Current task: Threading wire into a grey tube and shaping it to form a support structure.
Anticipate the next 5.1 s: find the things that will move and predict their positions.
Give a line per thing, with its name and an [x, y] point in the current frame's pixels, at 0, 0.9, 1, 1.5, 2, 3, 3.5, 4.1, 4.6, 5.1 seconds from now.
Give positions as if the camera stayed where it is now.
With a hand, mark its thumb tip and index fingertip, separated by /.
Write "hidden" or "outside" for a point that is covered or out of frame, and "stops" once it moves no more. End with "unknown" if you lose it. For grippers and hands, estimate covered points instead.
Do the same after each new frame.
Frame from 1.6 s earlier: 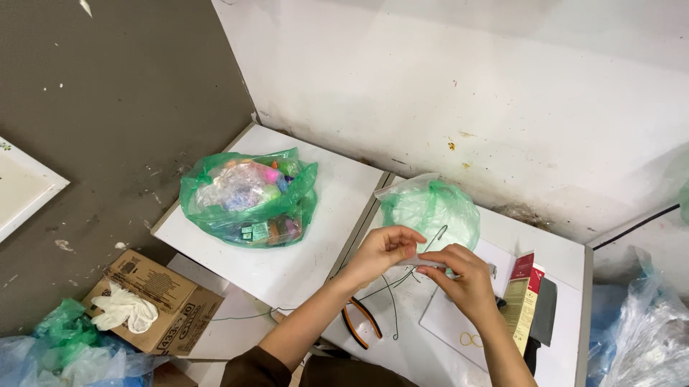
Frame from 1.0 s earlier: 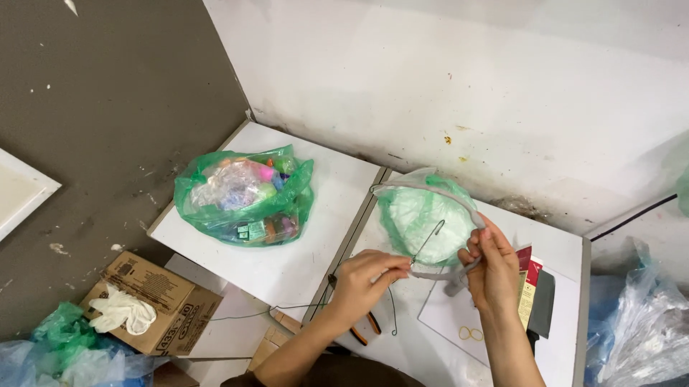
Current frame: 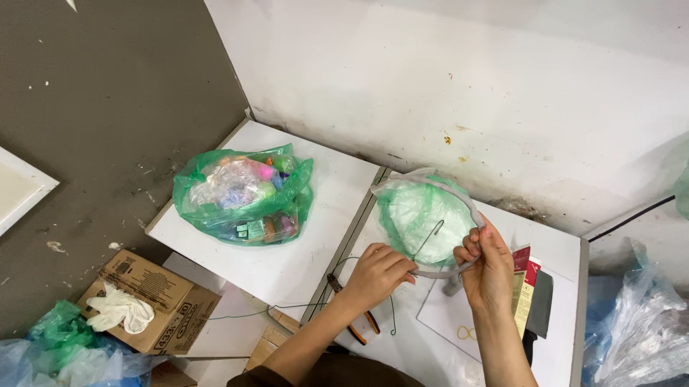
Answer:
grey tube with green wire inside: [476, 215] [435, 259] [432, 263] [429, 271] [432, 276] [427, 277] [421, 280] [415, 277] [398, 252] [400, 267]
left hand: [415, 280]/[412, 268] [426, 264]/[425, 239] [418, 263]/[421, 251] [415, 269]/[421, 256] [417, 292]/[435, 266] [426, 284]/[424, 271] [427, 289]/[433, 274] [431, 278]/[420, 274] [406, 251]/[399, 250] [430, 287]/[409, 255]
right hand: [487, 228]/[475, 212] [431, 266]/[440, 228] [427, 269]/[437, 229] [425, 280]/[417, 267] [432, 283]/[434, 267] [439, 276]/[433, 273] [432, 282]/[436, 278] [437, 282]/[435, 287] [459, 287]/[453, 294] [451, 295]/[449, 297]

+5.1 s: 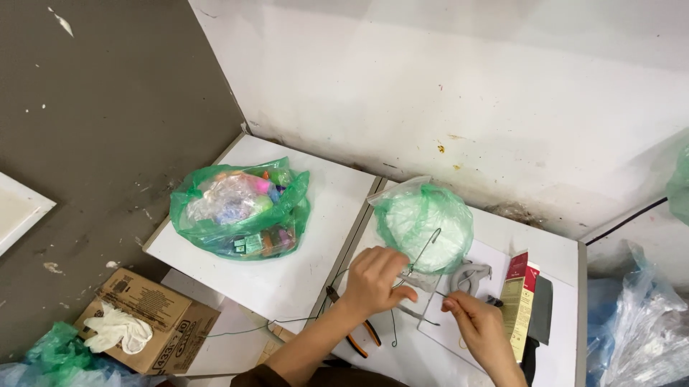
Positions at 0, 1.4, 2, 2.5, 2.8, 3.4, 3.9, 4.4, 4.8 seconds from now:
grey tube with green wire inside: [396, 275] [388, 297] [390, 294] [389, 283] [388, 293] stops
left hand: [425, 295]/[404, 263] [426, 306]/[409, 291] [422, 298]/[422, 292] [413, 291]/[419, 289] [422, 304]/[426, 286] [426, 302]/[416, 292] [426, 302]/[422, 291] [412, 285]/[420, 277] [426, 304]/[419, 275]
right hand: [448, 302]/[447, 304] [441, 302]/[441, 314] [443, 304]/[442, 310] [443, 305]/[442, 304] [441, 302]/[442, 310] [437, 301]/[439, 311] [438, 303]/[439, 313] [440, 299]/[441, 312] [433, 301]/[431, 303]

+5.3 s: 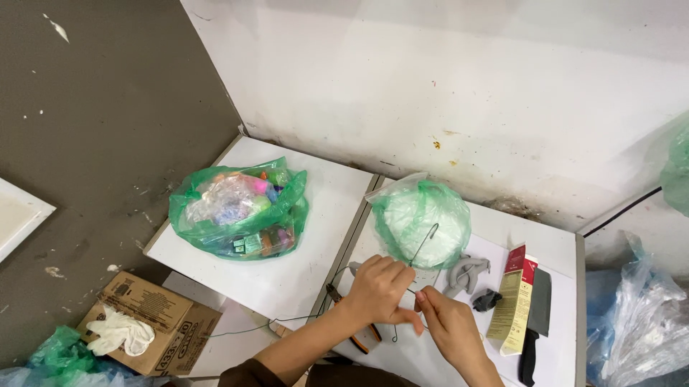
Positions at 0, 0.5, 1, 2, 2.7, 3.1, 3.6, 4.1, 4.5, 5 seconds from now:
grey tube with green wire inside: [377, 284] [381, 273] [386, 264] [404, 221] [412, 216] [411, 218] [410, 217] [407, 231] [404, 227] [416, 245]
left hand: [429, 332]/[400, 283] [421, 295]/[394, 275] [401, 282]/[384, 265] [357, 223]/[389, 233] [381, 243]/[389, 237] [385, 245]/[384, 238] [377, 236]/[387, 224] [385, 238]/[401, 238] [379, 231]/[396, 228] [405, 242]/[419, 237]
right hand: [420, 295]/[421, 309] [429, 290]/[428, 302] [438, 289]/[436, 307] [483, 276]/[474, 300] [499, 276]/[485, 297] [497, 278]/[483, 297] [494, 279]/[480, 297] [491, 282]/[482, 303] [477, 284]/[467, 300] [441, 257]/[441, 247]

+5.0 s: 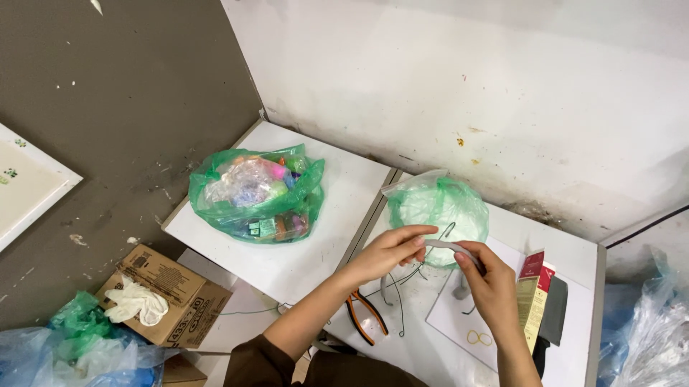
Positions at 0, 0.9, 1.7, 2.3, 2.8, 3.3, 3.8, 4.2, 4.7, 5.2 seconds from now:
grey tube with green wire inside: [433, 243] [435, 253] [441, 253] [436, 237] [455, 228] [397, 244] [417, 331] [423, 351] [431, 363] [440, 371]
left hand: [422, 239]/[436, 235] [433, 258]/[429, 242] [419, 254]/[420, 248] [375, 220]/[374, 213] [433, 287]/[447, 286] [451, 305]/[460, 305] [444, 289]/[448, 281] [458, 315]/[465, 301] [434, 291]/[449, 284] [435, 291]/[451, 283]
right hand: [457, 256]/[458, 246] [440, 260]/[441, 241] [455, 282]/[458, 251] [473, 273]/[457, 267] [475, 281]/[450, 247] [451, 285]/[430, 269] [457, 297]/[450, 278] [430, 309]/[429, 297] [414, 321]/[408, 336] [418, 324]/[410, 344]

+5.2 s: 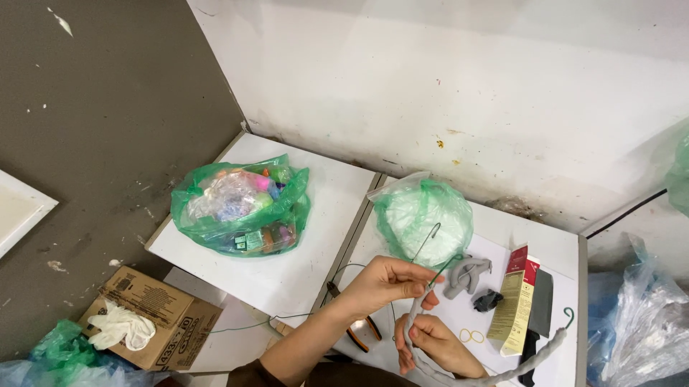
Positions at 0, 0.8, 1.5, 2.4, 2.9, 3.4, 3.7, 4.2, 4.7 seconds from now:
grey tube with green wire inside: [433, 373] [452, 295] [432, 278] [428, 296] [432, 272] [429, 274] [417, 266] [435, 289] [431, 291]
left hand: [423, 293]/[437, 284] [411, 281]/[408, 255] [411, 283]/[422, 271] [441, 316]/[428, 292] [433, 290]/[438, 252] [424, 271]/[426, 263] [414, 272]/[415, 266] [429, 294]/[431, 283] [437, 299]/[442, 287]
right hand: [409, 327]/[402, 348] [492, 286]/[463, 273] [507, 303]/[484, 258] [439, 324]/[435, 298] [469, 303]/[452, 299] [466, 305]/[446, 303] [467, 308]/[448, 300] [446, 303]/[444, 290] [451, 304]/[451, 292]

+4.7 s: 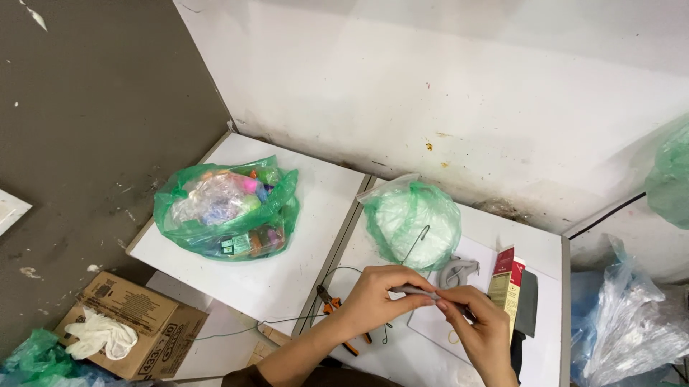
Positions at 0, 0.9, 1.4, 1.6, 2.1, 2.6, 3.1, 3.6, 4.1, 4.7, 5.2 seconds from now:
grey tube with green wire inside: [422, 292] [431, 306] [396, 309] [379, 348] [339, 368] [347, 294] [358, 340] [374, 325] [412, 308] [406, 310] [389, 313]
left hand: [428, 300]/[433, 289] [422, 307]/[427, 292] [382, 309]/[394, 286] [362, 347]/[362, 342] outside/[331, 358] [290, 305]/[312, 313] [325, 324]/[351, 319] [349, 322]/[363, 332] [344, 313]/[364, 322] [346, 325]/[357, 307] [347, 302]/[354, 294]
right hand: [441, 304]/[441, 293] [439, 322]/[438, 305] [421, 330]/[426, 316] [391, 358]/[395, 338] [362, 383]/[364, 359] [407, 361]/[390, 347] [375, 353]/[373, 332] [375, 338]/[378, 322] [407, 308]/[404, 301] [405, 312]/[400, 305] [386, 308]/[379, 287]

